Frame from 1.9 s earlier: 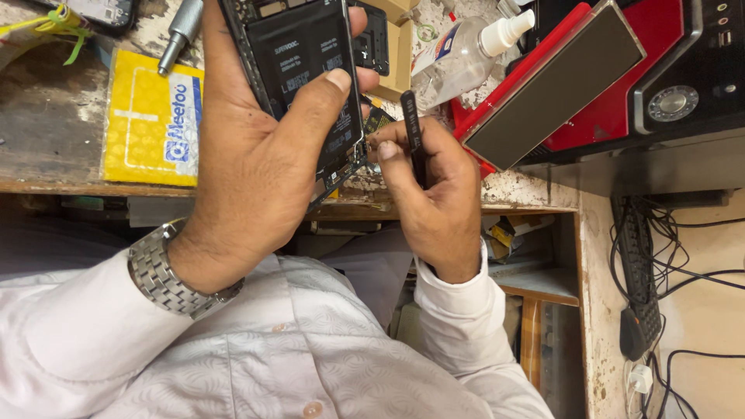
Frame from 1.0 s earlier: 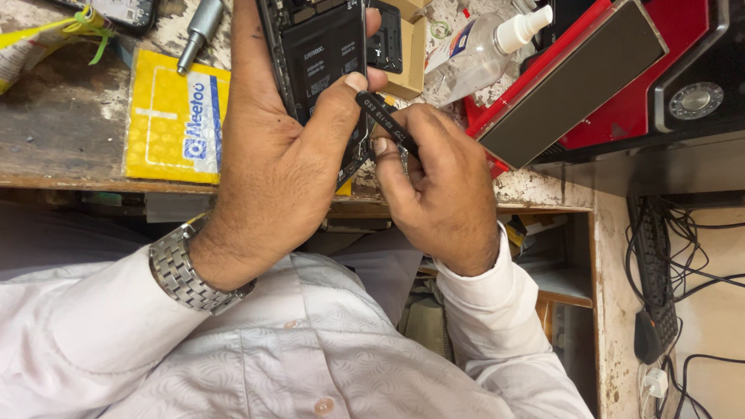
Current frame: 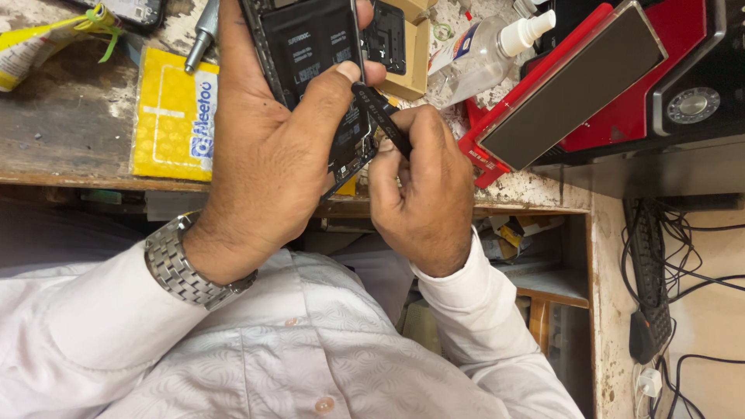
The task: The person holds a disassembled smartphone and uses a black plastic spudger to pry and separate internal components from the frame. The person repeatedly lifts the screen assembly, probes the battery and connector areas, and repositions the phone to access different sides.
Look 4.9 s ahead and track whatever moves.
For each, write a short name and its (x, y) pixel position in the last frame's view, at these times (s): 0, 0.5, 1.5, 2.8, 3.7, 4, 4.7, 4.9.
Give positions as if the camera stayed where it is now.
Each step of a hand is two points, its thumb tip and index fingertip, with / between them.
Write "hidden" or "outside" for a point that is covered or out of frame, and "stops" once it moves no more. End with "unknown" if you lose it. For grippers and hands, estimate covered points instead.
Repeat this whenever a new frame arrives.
disassembled black smartphone: (309, 44) (298, 44) (269, 65) (282, 209) (285, 152) (276, 144) (267, 148) (267, 150)
black tweezer-like spudger: (383, 119) (464, 103) hidden (401, 41) (408, 9) (445, 25) (432, 29) (426, 23)
left hand: (345, 66)/outside (332, 59)/outside (304, 55)/outside (259, 165)/(357, 158) (304, 155)/(327, 140) (294, 143)/(320, 119) (298, 146)/(314, 103) (294, 145)/(312, 99)
right hand: (389, 139)/(396, 131) (438, 125)/(430, 145) (361, 189)/(371, 165) (336, 88)/(312, 86) (359, 38)/(319, 31) (381, 71)/(350, 53) (349, 74)/(340, 57) (348, 70)/(333, 53)

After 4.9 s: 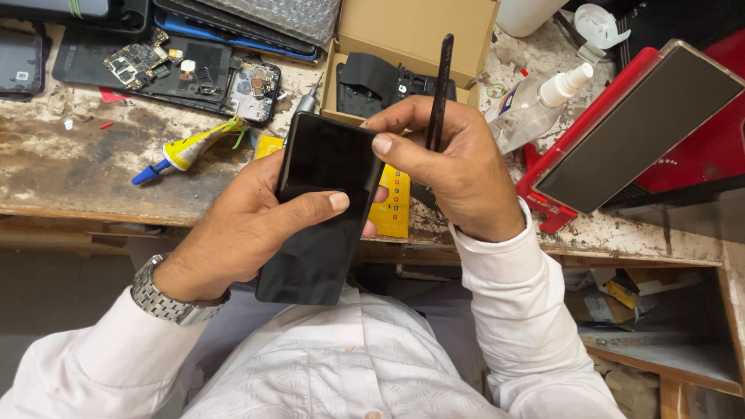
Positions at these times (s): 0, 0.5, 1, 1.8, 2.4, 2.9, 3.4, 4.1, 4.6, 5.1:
disassembled black smartphone: (321, 204) (318, 209) (315, 195) (310, 179) (311, 177) (312, 170) (276, 128) (228, 146) (237, 152) (246, 153)
black tweezer-like spudger: (440, 95) (444, 101) (447, 100) (423, 215) (394, 226) (398, 228) (363, 240) (458, 184) (454, 146) (443, 164)
left hand: (338, 199)/(357, 163) (332, 201)/(354, 165) (331, 178)/(348, 134) (313, 154)/(323, 111) (311, 147)/(320, 102) (314, 146)/(323, 97) (267, 142)/(277, 88) (293, 164)/(283, 78) (296, 173)/(293, 99) (305, 179)/(302, 109)
right hand: (379, 140)/(369, 129) (374, 154)/(365, 135) (388, 138)/(391, 98) (364, 233)/(369, 229) (335, 259)/(333, 206) (335, 254)/(331, 205) (365, 197)/(349, 151) (385, 175)/(395, 136) (384, 171)/(383, 172) (380, 184)/(382, 174)

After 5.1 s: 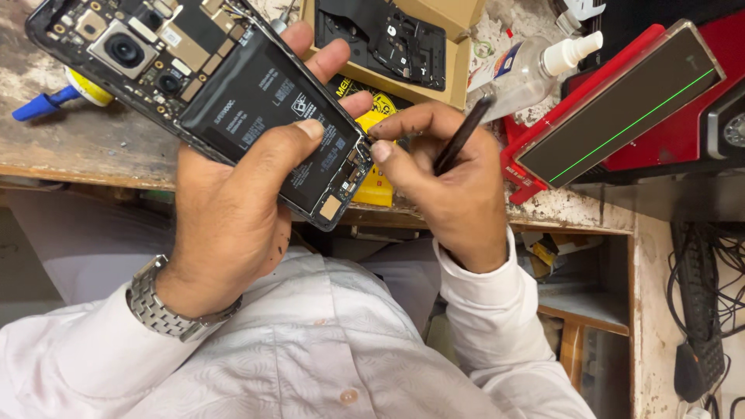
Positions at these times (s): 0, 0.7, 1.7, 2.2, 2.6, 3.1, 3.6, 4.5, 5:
disassembled black smartphone: (215, 87) (215, 97) (232, 97) (228, 97) (228, 99) (227, 104) (228, 106) (248, 110) (243, 112)
black tweezer-like spudger: (462, 135) (453, 144) (465, 129) (467, 132) (459, 130) (442, 131) (442, 125) (390, 143) (396, 130)
left hand: (303, 136)/(297, 34) (298, 137)/(297, 48) (298, 133)/(307, 62) (300, 136)/(306, 60) (301, 139)/(304, 58) (300, 141)/(298, 61) (297, 140)/(298, 65) (314, 149)/(311, 69) (307, 153)/(308, 71)
right hand: (383, 148)/(387, 137) (385, 153)/(384, 143) (391, 157)/(387, 153) (391, 158)/(387, 151) (384, 161)/(384, 149) (375, 154)/(378, 154) (381, 159)/(376, 154) (376, 155)/(386, 164) (375, 153)/(376, 161)

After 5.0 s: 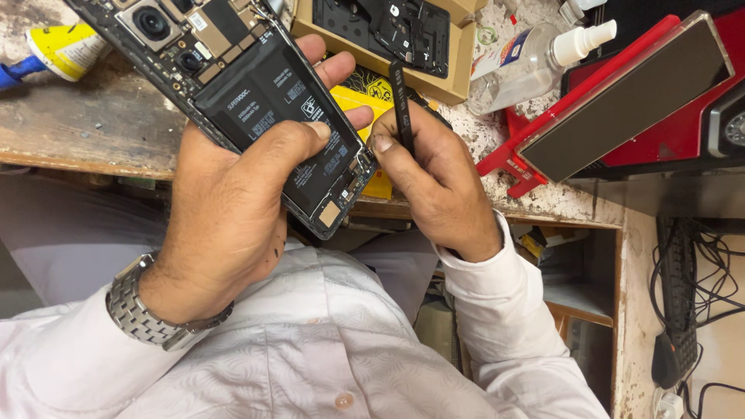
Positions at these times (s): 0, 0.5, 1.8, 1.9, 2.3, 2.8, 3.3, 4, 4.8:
disassembled black smartphone: (236, 84) (237, 85) (243, 88) (242, 87) (236, 89) (253, 90) (258, 96) (270, 105) (274, 103)
black tweezer-like spudger: (402, 113) (425, 111) (389, 142) (405, 126) (421, 186) (382, 228) (389, 242) (377, 254) (404, 256)
left hand: (308, 133)/(310, 42) (313, 135)/(314, 44) (320, 139)/(322, 46) (321, 138)/(321, 45) (313, 139)/(314, 50) (314, 140)/(319, 57) (316, 145)/(321, 65) (321, 156)/(337, 89) (317, 153)/(335, 81)
right hand: (377, 137)/(378, 146) (402, 126)/(396, 141) (395, 152)/(405, 139) (407, 143)/(414, 137) (386, 178)/(386, 166) (371, 193)/(375, 176) (368, 196)/(376, 178) (361, 211)/(368, 195) (367, 217)/(389, 192)

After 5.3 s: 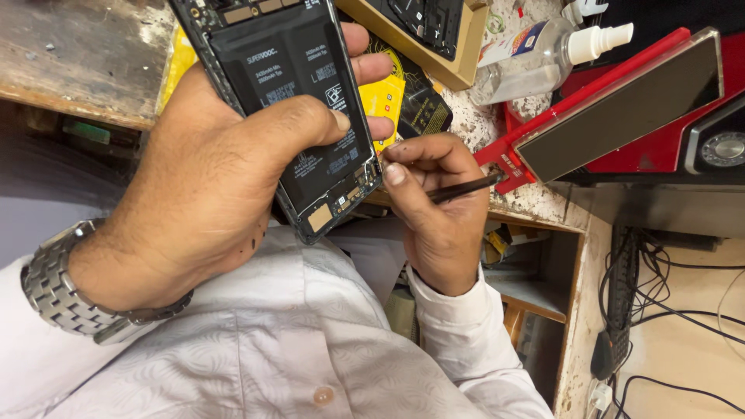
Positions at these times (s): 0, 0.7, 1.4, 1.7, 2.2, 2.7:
disassembled black smartphone: (270, 49) (250, 50) (281, 116) (285, 91) (303, 97) (281, 88)
black tweezer-like spudger: (463, 189) (452, 131) (455, 109) (422, 81) (424, 103) (417, 125)
left hand: (325, 121)/(349, 35) (317, 119)/(334, 31) (239, 127)/(172, 3) (251, 118)/outside (289, 124)/(305, 59) (363, 139)/(370, 87)
right hand: (394, 168)/(405, 152) (389, 166)/(386, 149) (394, 140)/(401, 110) (376, 113)/(382, 83) (384, 117)/(404, 92) (395, 123)/(405, 110)

